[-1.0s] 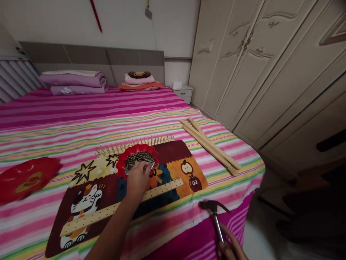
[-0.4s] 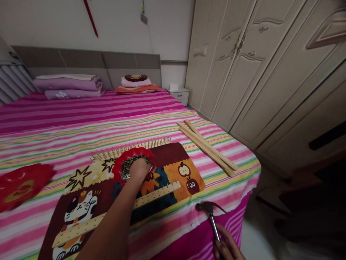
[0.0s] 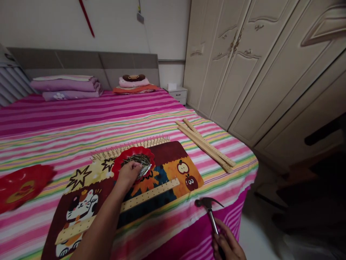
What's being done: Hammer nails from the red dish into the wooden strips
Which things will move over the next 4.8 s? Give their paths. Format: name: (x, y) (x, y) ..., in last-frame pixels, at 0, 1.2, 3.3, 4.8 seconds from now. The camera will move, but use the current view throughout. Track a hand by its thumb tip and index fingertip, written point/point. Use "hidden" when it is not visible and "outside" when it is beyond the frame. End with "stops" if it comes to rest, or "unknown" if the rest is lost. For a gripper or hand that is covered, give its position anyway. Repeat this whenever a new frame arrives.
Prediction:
steel nail: (141, 166) (156, 184) hidden hidden
left hand: (141, 164)/(140, 168) (158, 183)/(155, 184) (138, 173)/(141, 173) (153, 192)/(150, 187)

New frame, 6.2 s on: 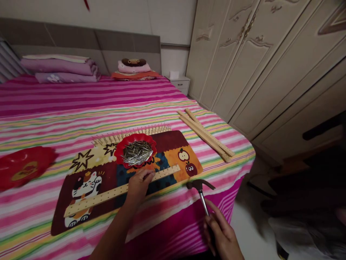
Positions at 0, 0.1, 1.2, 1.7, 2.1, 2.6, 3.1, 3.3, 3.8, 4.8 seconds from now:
steel nail: hidden hidden hidden hidden hidden (135, 158) (137, 161) (138, 165) (142, 174) (149, 176)
left hand: (154, 173)/(155, 175) (154, 173)/(155, 175) (144, 169)/(146, 167) (138, 154)/(138, 153) (137, 157)/(137, 157) (133, 158)/(133, 161) (138, 165)/(137, 160) (137, 170)/(137, 163) (143, 175)/(142, 173) (149, 174)/(149, 175)

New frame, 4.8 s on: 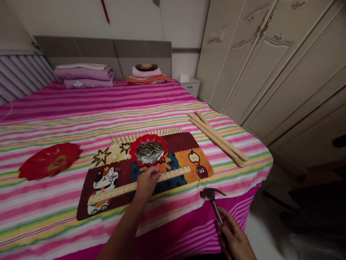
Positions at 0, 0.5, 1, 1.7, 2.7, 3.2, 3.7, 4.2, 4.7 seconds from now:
claw hammer: (216, 209) (201, 198) (186, 186) (175, 182) hidden hidden hidden (215, 210) (216, 212)
steel nail: hidden hidden hidden hidden hidden (151, 156) (149, 153) (149, 158) (152, 174)
left hand: (161, 172)/(161, 173) (159, 177)/(163, 176) (159, 176)/(163, 177) (159, 175)/(162, 177) (149, 158)/(151, 158) (150, 156)/(151, 158) (151, 154)/(150, 153) (147, 161)/(149, 158) (153, 174)/(152, 172)

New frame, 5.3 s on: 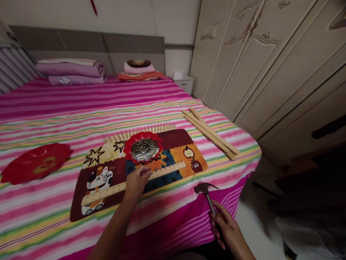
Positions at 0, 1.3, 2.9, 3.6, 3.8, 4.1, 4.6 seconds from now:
claw hammer: (210, 203) (176, 185) (211, 207) (211, 206) (211, 207) (211, 207) (202, 208)
steel nail: hidden hidden (140, 158) (141, 171) (143, 169) (145, 172) (146, 174)
left hand: (152, 171)/(150, 172) (152, 173)/(153, 176) (142, 162)/(139, 157) (142, 172)/(140, 173) (144, 172)/(142, 172) (147, 173)/(145, 173) (146, 175)/(147, 176)
right hand: (211, 210)/(211, 200) (181, 194)/(176, 179) (215, 214)/(212, 205) (213, 213)/(212, 204) (213, 214)/(212, 205) (213, 214)/(212, 205) (207, 216)/(202, 204)

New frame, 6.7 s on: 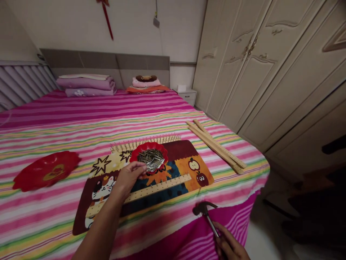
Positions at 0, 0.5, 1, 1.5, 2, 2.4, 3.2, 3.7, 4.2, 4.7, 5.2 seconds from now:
claw hammer: (211, 225) (211, 225) (210, 228) (165, 197) (165, 198) (208, 223) (210, 222) (210, 221) (210, 221) (210, 223) (209, 225)
steel nail: (146, 166) (144, 188) (146, 188) (147, 190) (147, 189) hidden hidden hidden hidden hidden hidden
steel nail: hidden hidden hidden hidden hidden hidden hidden (144, 165) (130, 188) (136, 191) (140, 190)
left hand: (147, 167)/(145, 166) (146, 187)/(142, 187) (146, 187)/(145, 188) (146, 189)/(147, 190) (146, 190)/(147, 191) (140, 184)/(143, 182) (144, 167)/(145, 170) (146, 164)/(144, 166) (126, 190)/(127, 194) (132, 191)/(133, 194) (140, 189)/(140, 190)
right hand: (218, 233)/(211, 222) (215, 234)/(211, 222) (215, 238)/(210, 225) (172, 207)/(162, 191) (172, 210)/(163, 193) (213, 233)/(207, 219) (216, 229)/(210, 218) (215, 230)/(209, 220) (215, 231)/(210, 219) (216, 232)/(211, 219) (214, 236)/(208, 221)

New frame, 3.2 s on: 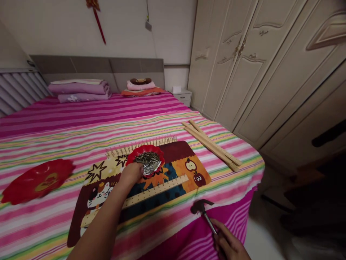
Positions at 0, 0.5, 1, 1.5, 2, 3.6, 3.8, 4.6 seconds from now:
steel nail: hidden (140, 169) (127, 193) (133, 196) (137, 195) hidden hidden hidden
left hand: (141, 171)/(142, 174) (142, 168)/(141, 170) (123, 196)/(124, 200) (129, 197)/(130, 199) (137, 194)/(137, 195) (140, 173)/(143, 174) (141, 172)/(142, 175) (117, 198)/(117, 200)
right hand: (215, 229)/(209, 218) (214, 230)/(209, 220) (214, 231)/(209, 219) (215, 232)/(210, 219) (212, 236)/(207, 221) unknown

